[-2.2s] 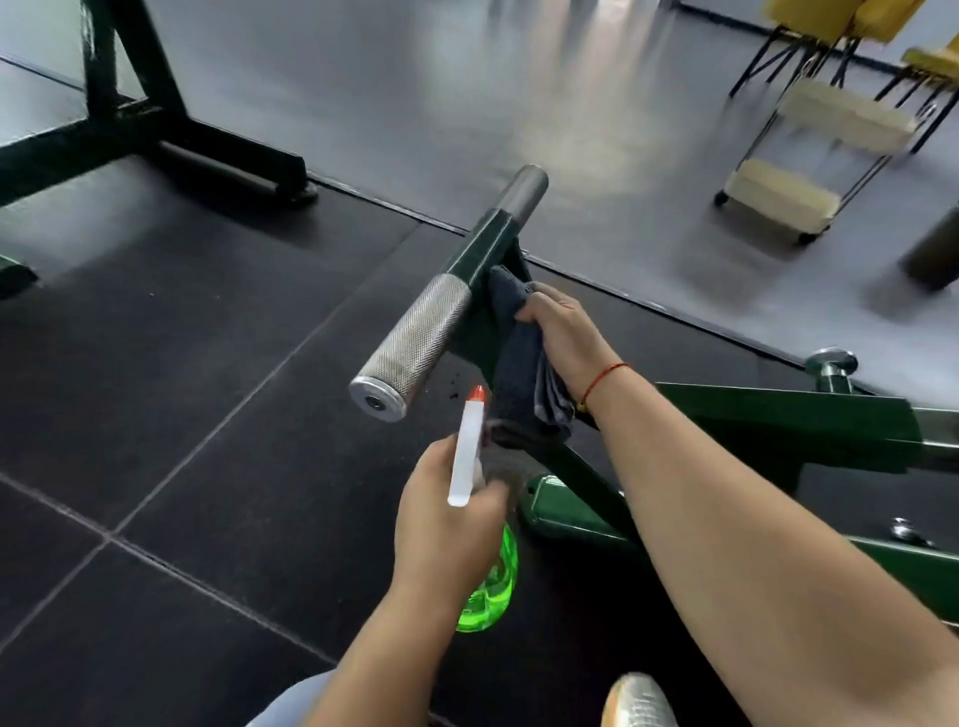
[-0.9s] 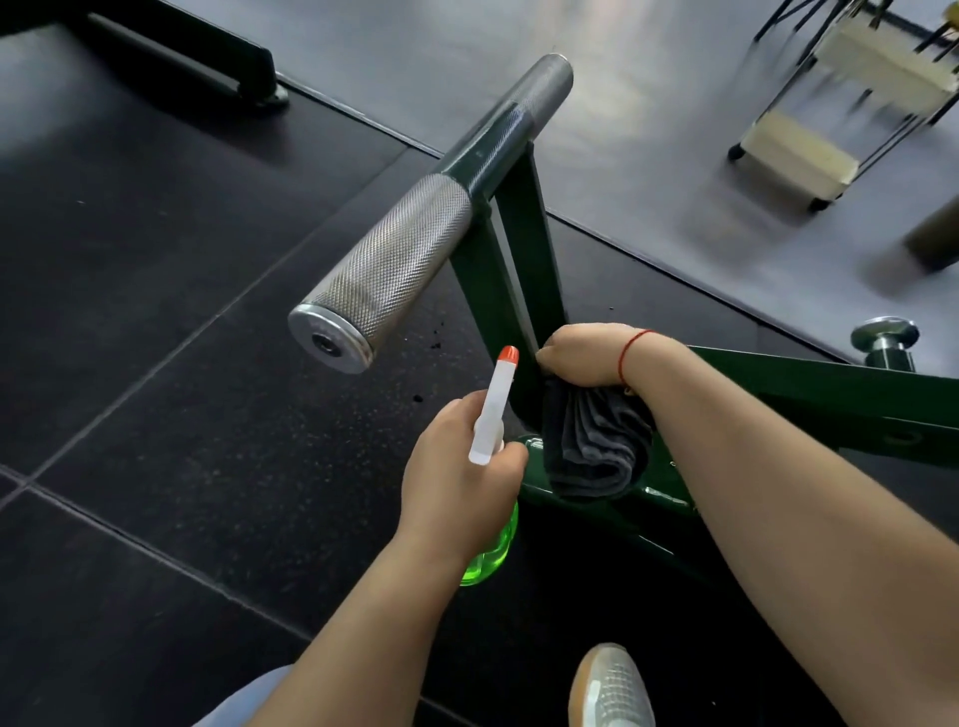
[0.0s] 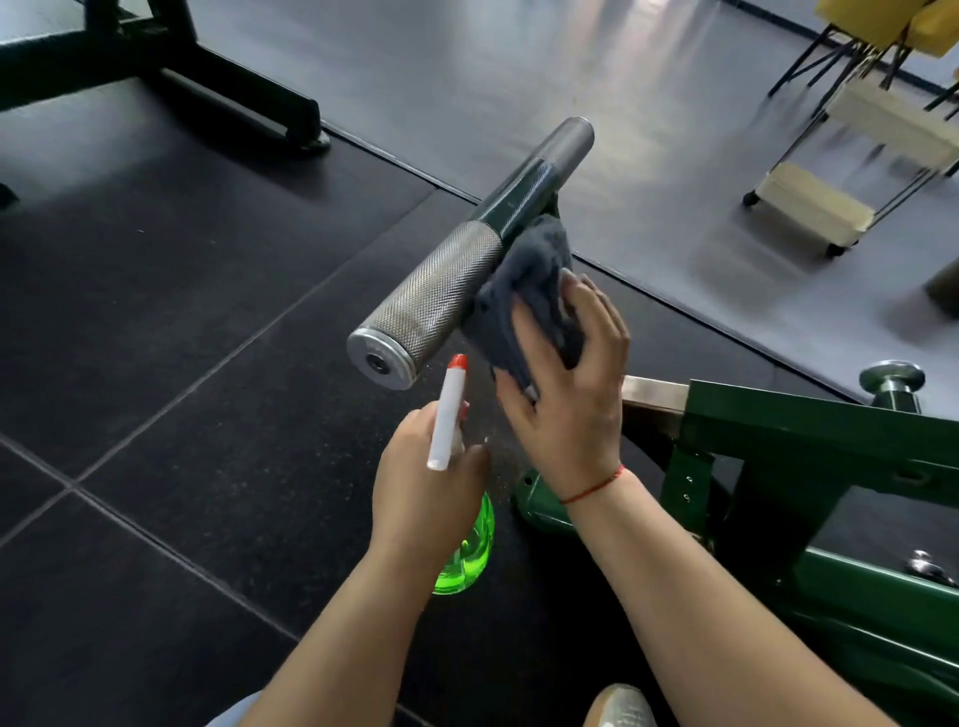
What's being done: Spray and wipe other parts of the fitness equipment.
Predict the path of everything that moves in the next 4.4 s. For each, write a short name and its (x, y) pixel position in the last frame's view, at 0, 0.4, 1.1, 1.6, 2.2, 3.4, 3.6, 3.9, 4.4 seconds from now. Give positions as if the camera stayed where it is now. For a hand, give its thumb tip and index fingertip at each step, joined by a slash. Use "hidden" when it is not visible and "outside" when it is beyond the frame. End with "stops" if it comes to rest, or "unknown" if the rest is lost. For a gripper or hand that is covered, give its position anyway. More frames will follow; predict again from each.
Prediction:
green spray bottle with white and orange trigger: (466, 540) (415, 555) (426, 555) (431, 563) (477, 574) (520, 584) (506, 580) (503, 584) (505, 589)
dark blue-gray towel: (524, 300) (558, 423) (572, 397) (562, 438) (595, 456) (644, 524) (626, 502) stops
left hand: (479, 449)/(476, 391) (426, 456)/(434, 411) (435, 457)/(440, 419) (443, 463)/(439, 451) (494, 479)/(488, 476) (540, 492)/(545, 465) (524, 492)/(524, 485) (522, 492)/(518, 484) (526, 494)/(528, 476)
right hand: (508, 357)/(515, 292) (519, 455)/(513, 452) (463, 420)/(469, 413) (537, 478)/(536, 479) (565, 483)/(545, 478) (645, 478)/(642, 480) (637, 450)/(631, 464) (642, 461)/(644, 464) (602, 438)/(595, 447)

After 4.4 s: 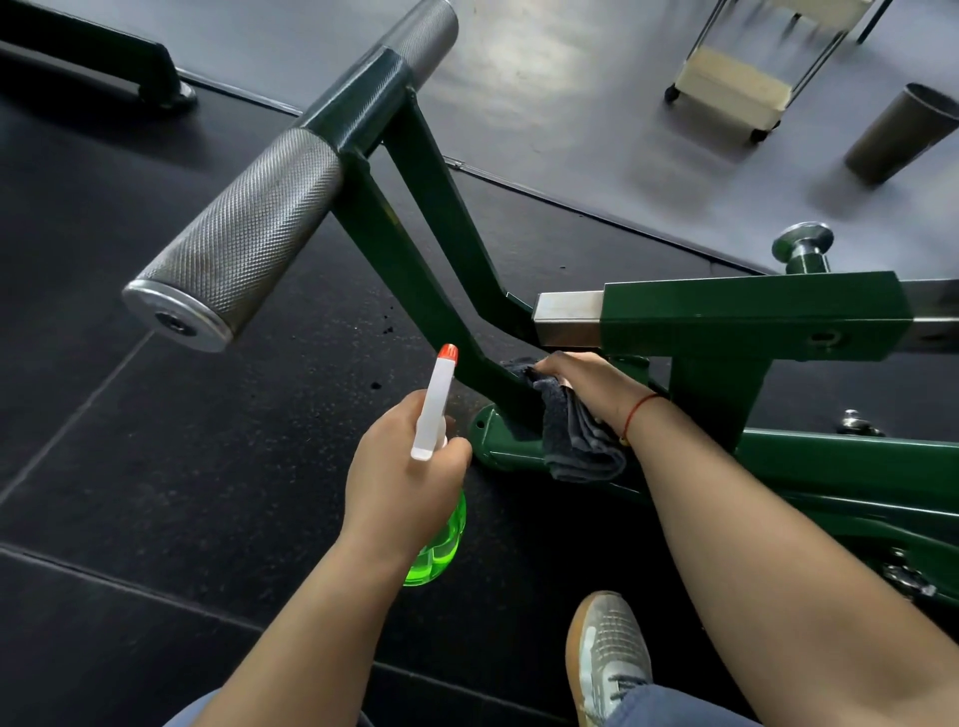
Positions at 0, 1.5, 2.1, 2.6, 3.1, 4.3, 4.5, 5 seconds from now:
green spray bottle with white and orange trigger: (441, 538) (483, 532) (479, 539) (475, 552) (409, 570) (279, 541) (244, 519) (188, 568)
dark blue-gray towel: (571, 424) (620, 426) (607, 461) (551, 366) (407, 152) (256, 234) (139, 204) (256, 183)
left hand: (448, 437)/(448, 418) (500, 436)/(497, 423) (500, 448)/(500, 418) (454, 436)/(429, 290) (368, 412)/(243, 253) (211, 404)/(132, 299) (174, 390)/(94, 421) (177, 390)/(2, 441)
right hand: (532, 365)/(529, 375) (613, 424)/(636, 389) (606, 432)/(609, 417) (537, 312)/(532, 298) (391, 72)/outside (116, 188)/(132, 194) (112, 190)/(89, 156) (270, 220)/(257, 121)

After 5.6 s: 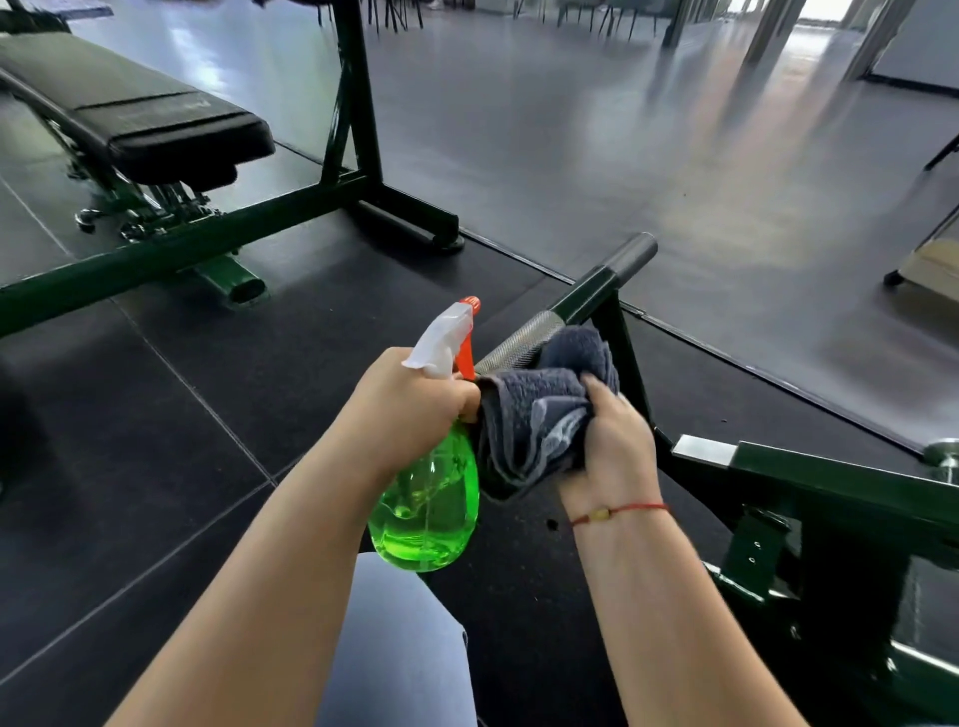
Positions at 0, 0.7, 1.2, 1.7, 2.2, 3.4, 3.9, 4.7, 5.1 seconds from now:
green spray bottle with white and orange trigger: (429, 487) (429, 495) (438, 505) (441, 501) (432, 474) (500, 458) (510, 485) (504, 497) (572, 529)
dark blue-gray towel: (539, 412) (523, 407) (523, 442) (529, 427) (549, 370) (584, 281) (609, 355) (612, 451) (631, 487)
left hand: (471, 406)/(453, 384) (475, 422)/(470, 413) (489, 419)/(498, 361) (476, 424)/(482, 413) (466, 395)/(439, 382) (522, 387)/(518, 349) (524, 409)/(505, 402) (516, 408)/(515, 376) (592, 445)/(605, 383)
right hand: (576, 381)/(564, 369) (554, 401)/(515, 383) (545, 415)/(516, 420) (550, 396)/(513, 400) (559, 326)/(555, 309) (573, 256)/(574, 244) (606, 335)/(610, 328) (618, 403)/(622, 418) (637, 444)/(642, 443)

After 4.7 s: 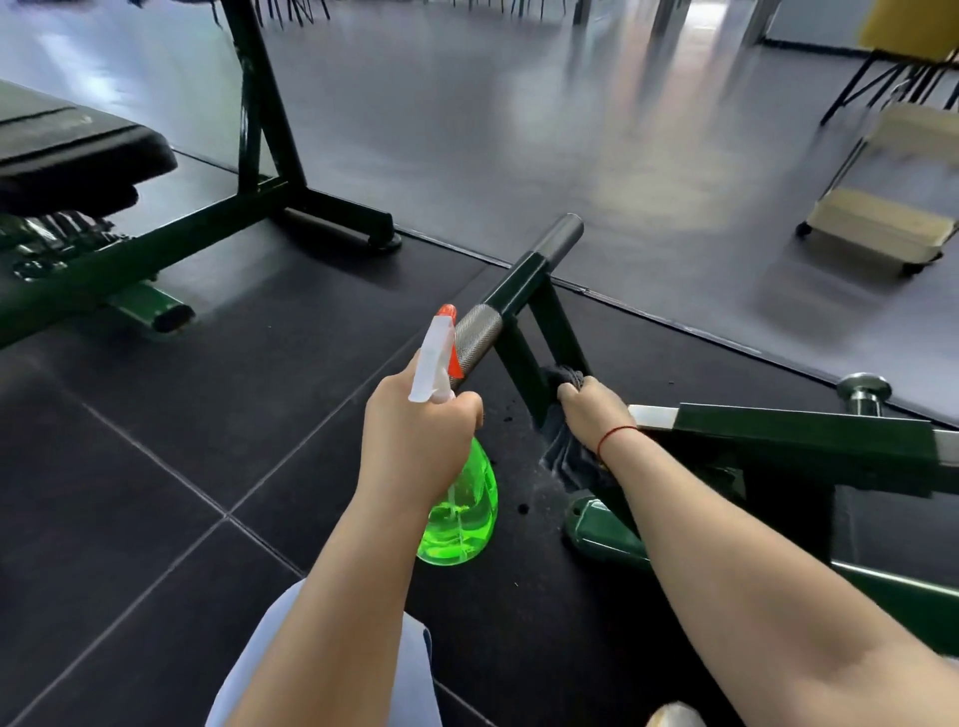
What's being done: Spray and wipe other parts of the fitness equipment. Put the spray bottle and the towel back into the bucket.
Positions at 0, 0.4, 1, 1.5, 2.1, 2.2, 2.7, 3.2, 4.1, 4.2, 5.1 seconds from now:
green spray bottle with white and orange trigger: (460, 499) (530, 519) (620, 473) (599, 432) outside outside outside outside outside outside outside
dark blue-gray towel: (566, 432) (587, 465) (648, 326) (604, 353) outside outside outside outside hidden hidden outside
left hand: (461, 408)/(456, 375) (539, 434)/(544, 370) (629, 403)/(637, 366) (595, 376)/(618, 345) outside outside outside outside outside outside outside
right hand: (566, 385)/(572, 398) (587, 423)/(592, 421) (638, 327)/(641, 303) (603, 311)/(593, 326) outside outside outside outside unknown

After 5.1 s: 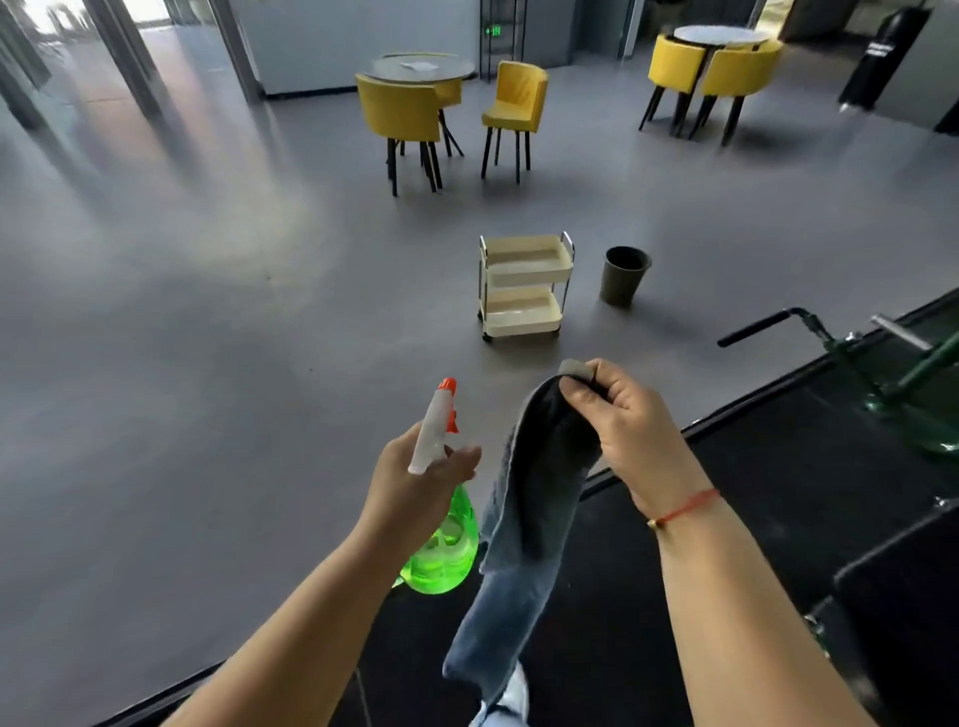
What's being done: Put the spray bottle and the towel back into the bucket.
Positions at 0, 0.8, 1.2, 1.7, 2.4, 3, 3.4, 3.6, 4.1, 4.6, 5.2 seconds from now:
green spray bottle with white and orange trigger: (444, 532) (549, 236) (567, 162) (606, 139) (605, 117) (595, 120) (607, 123) (600, 128) (581, 139) (550, 186) (547, 240)
dark blue-gray towel: (527, 525) (582, 235) (585, 171) (629, 118) (651, 95) (648, 101) (640, 130) hidden hidden hidden hidden
left hand: (483, 447)/(472, 429) (574, 206)/(576, 181) (595, 140)/(600, 115) (621, 115)/(617, 104) (616, 102)/(614, 96) (606, 110)/(602, 109) (609, 116)/(607, 112) (605, 121)/(588, 119) (582, 141)/(558, 144) (553, 192)/(540, 194) (540, 219)/(530, 223)
right hand: (563, 385)/(553, 385) (601, 206)/(596, 192) (641, 130)/(631, 125) (652, 95)/(650, 93) (681, 70)/(679, 63) (674, 84)/(671, 78) (636, 117)/(635, 115) (610, 98)/(613, 106) (573, 122)/(587, 123) (547, 179)/(556, 181) (548, 231)/(555, 234)

